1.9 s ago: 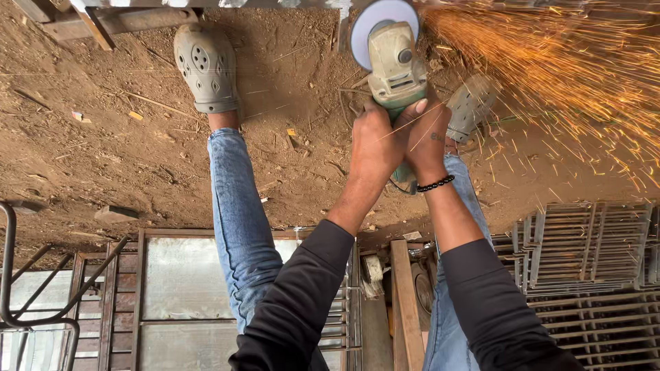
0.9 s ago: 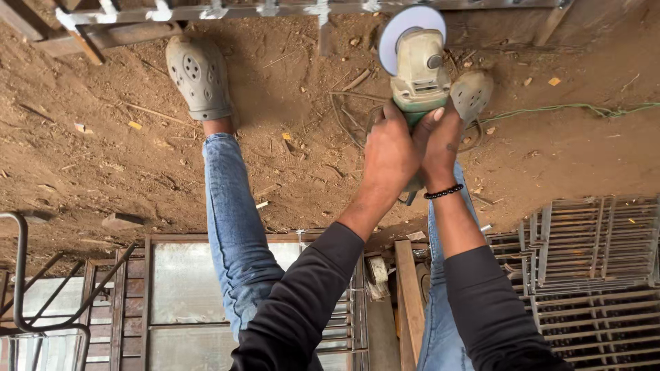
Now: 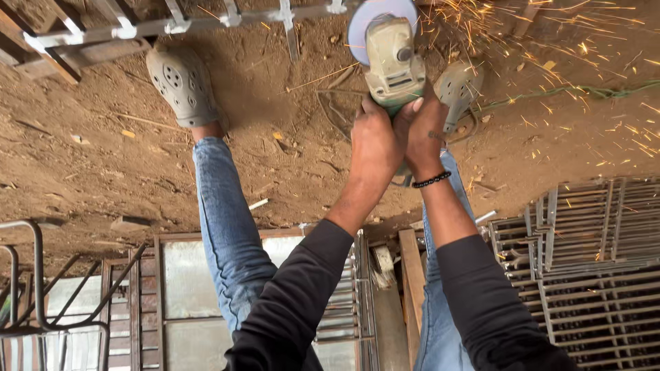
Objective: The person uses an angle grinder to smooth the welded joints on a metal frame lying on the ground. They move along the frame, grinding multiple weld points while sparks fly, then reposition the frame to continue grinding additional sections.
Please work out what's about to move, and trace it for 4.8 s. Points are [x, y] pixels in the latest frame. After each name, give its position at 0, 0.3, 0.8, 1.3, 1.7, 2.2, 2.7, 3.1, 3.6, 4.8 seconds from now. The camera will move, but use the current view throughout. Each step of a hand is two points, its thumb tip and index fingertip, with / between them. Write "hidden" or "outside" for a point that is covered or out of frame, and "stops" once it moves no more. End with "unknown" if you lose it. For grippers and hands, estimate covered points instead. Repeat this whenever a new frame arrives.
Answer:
green angle grinder: [396, 82] [389, 87] [391, 92] [396, 89] [395, 82] [395, 82] [392, 79] [431, 88] [427, 78] [426, 94]
left hand: [416, 112]/[376, 112] [416, 111]/[376, 114] [416, 109]/[377, 113] [419, 110]/[379, 110] [419, 108]/[380, 111] [420, 106]/[381, 112] [420, 102]/[380, 111] [450, 113]/[406, 113] [446, 111]/[408, 110] [446, 107]/[405, 109]
right hand: [400, 98]/[398, 91] [393, 96]/[401, 81] [399, 94]/[404, 87] [402, 98]/[405, 89] [400, 95]/[407, 86] [398, 94]/[402, 89] [406, 91]/[402, 84] [440, 99]/[431, 91] [431, 102]/[429, 90] [440, 89]/[433, 80]

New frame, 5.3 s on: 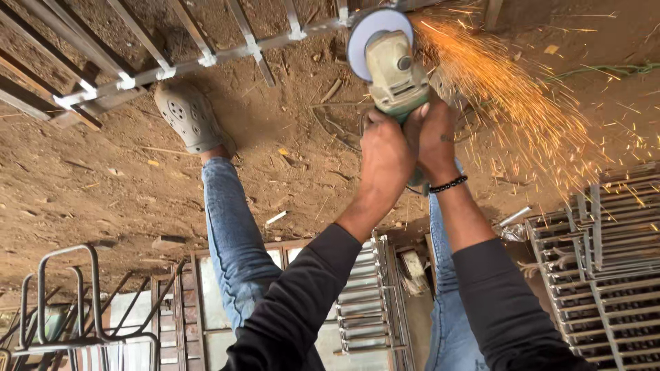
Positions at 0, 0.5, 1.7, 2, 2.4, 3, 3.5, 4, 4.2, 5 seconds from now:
green angle grinder: [398, 93] [401, 93] [407, 77] [408, 73] [405, 73] [406, 69] [405, 74] [405, 79] [400, 69] [426, 71]
left hand: [423, 104]/[389, 113] [426, 107]/[387, 115] [431, 98]/[391, 108] [432, 96]/[397, 109] [432, 95]/[396, 103] [433, 93]/[395, 103] [433, 92]/[401, 103] [432, 94]/[404, 111] [432, 92]/[396, 106] [449, 94]/[406, 99]
right hand: [411, 92]/[407, 82] [414, 97]/[411, 81] [422, 89]/[413, 85] [422, 89]/[420, 79] [421, 90]/[421, 77] [424, 84]/[418, 84] [419, 89]/[419, 100] [428, 79]/[418, 73] [420, 84]/[414, 80] [437, 78]/[429, 83]

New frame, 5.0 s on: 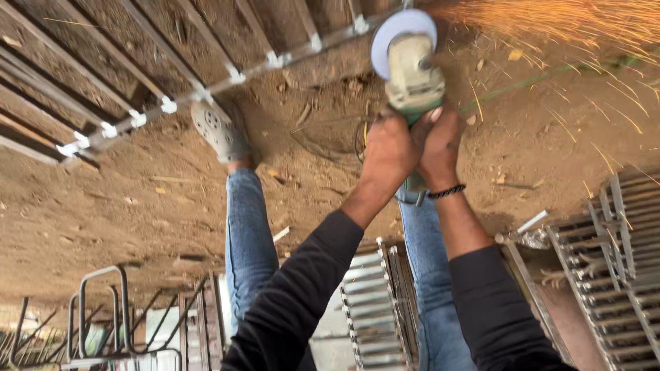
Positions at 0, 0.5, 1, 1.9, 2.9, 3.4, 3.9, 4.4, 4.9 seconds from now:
green angle grinder: [415, 93] [409, 93] [405, 93] [402, 89] [402, 83] [401, 79] [397, 79] [402, 75] [383, 111]
left hand: [436, 113]/[398, 119] [431, 113]/[399, 121] [427, 113]/[397, 123] [429, 110]/[385, 117] [427, 108]/[379, 112] [424, 107]/[378, 108] [419, 107]/[373, 111] [422, 104]/[375, 107] [429, 123]/[381, 134]
right hand: [425, 98]/[419, 102] [418, 103]/[414, 91] [409, 102]/[409, 94] [403, 105]/[407, 99] [407, 96]/[402, 95] [411, 92]/[403, 87] [406, 95]/[395, 101] [408, 92]/[398, 105] [414, 114]/[410, 111]

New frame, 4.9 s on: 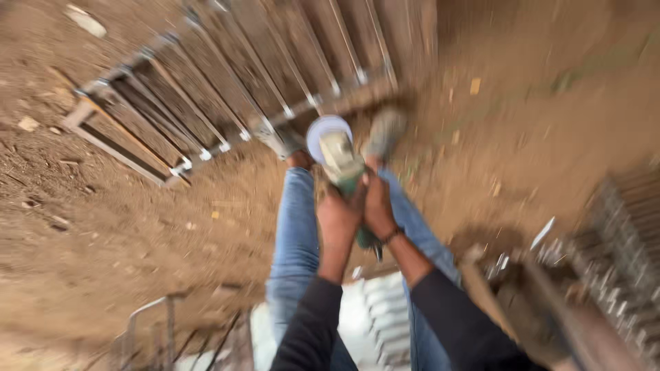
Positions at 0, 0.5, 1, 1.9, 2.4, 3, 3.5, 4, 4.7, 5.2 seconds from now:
green angle grinder: [343, 171] [412, 93] [378, 29] [376, 21] [378, 18] [373, 17] [374, 19] [377, 24] [371, 23] [411, 47]
left hand: [369, 177]/[343, 186] [429, 99]/[412, 130] [396, 24]/[386, 58] [401, 20]/[385, 48] [403, 22]/[386, 53] [400, 21]/[383, 48] [399, 21]/[390, 51] [395, 20]/[388, 54] [398, 21]/[387, 53] [431, 77]/[404, 84]
right hand: [365, 171]/[364, 169] [433, 97]/[446, 110] [392, 31]/[400, 29] [392, 26]/[398, 22] [392, 30]/[398, 27] [382, 30]/[387, 23] [389, 34]/[400, 32] [392, 28]/[399, 28] [380, 26]/[387, 18] [426, 53]/[425, 47]

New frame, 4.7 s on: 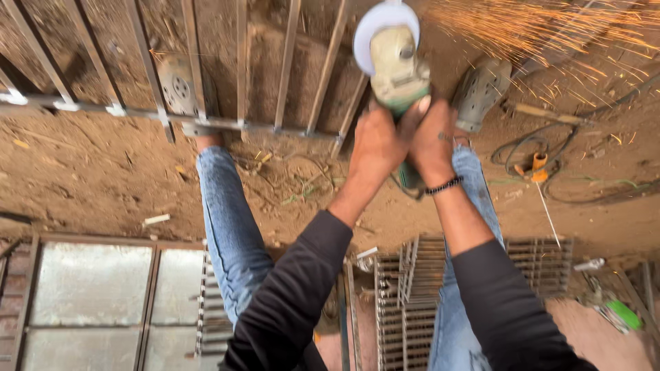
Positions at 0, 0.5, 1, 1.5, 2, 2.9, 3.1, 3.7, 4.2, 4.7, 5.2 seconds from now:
green angle grinder: [400, 85] [417, 126] [470, 157] [478, 160] [465, 169] [410, 150] [381, 150] [358, 145] [344, 143] [333, 148] [348, 139]
welded metal frame with bars: [147, 46] [147, 46] [147, 46] [147, 46] [141, 34] [157, 122] stops
left hand: [426, 108]/[395, 113] [424, 167]/[394, 147] [415, 260]/[410, 238] [203, 38]/[76, 5] [195, 29]/[124, 12] [332, 225]/[321, 211] [354, 233]/[361, 237] [336, 204]/[337, 201] [351, 169]/[339, 155] [343, 166]/[332, 157] [352, 165]/[338, 161]
right hand: [408, 97]/[413, 87] [426, 140]/[423, 128] [455, 172]/[454, 151] [483, 150]/[474, 147] [472, 131]/[473, 139] [393, 170]/[398, 147] [351, 174]/[360, 158] [336, 168]/[351, 147] [348, 152]/[360, 141] [345, 149]/[353, 137] [367, 147]/[381, 145]

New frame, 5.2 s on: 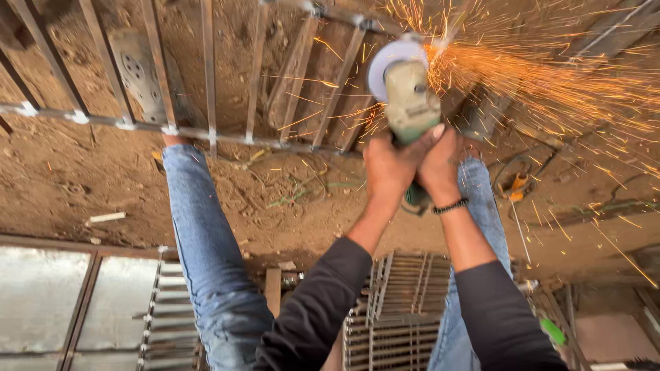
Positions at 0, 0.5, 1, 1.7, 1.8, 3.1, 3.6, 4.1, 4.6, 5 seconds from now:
green angle grinder: [411, 115] [405, 121] [405, 117] [400, 104] [397, 109] [397, 115] [400, 114] [395, 114] [392, 111] [390, 104]
left hand: [437, 132]/[405, 133] [435, 129]/[407, 128] [431, 133]/[400, 133] [422, 127]/[402, 126] [420, 129]/[400, 129] [421, 134]/[401, 128] [423, 132]/[402, 125] [419, 129]/[398, 125] [417, 125]/[396, 120] [411, 123]/[390, 117]
right hand: [421, 128]/[430, 129] [421, 129]/[429, 133] [418, 129]/[426, 132] [399, 124]/[414, 108] [399, 123]/[410, 106] [410, 129]/[420, 127] [405, 127]/[411, 115] [403, 128]/[407, 122] [403, 124]/[409, 121] [406, 121]/[416, 112]

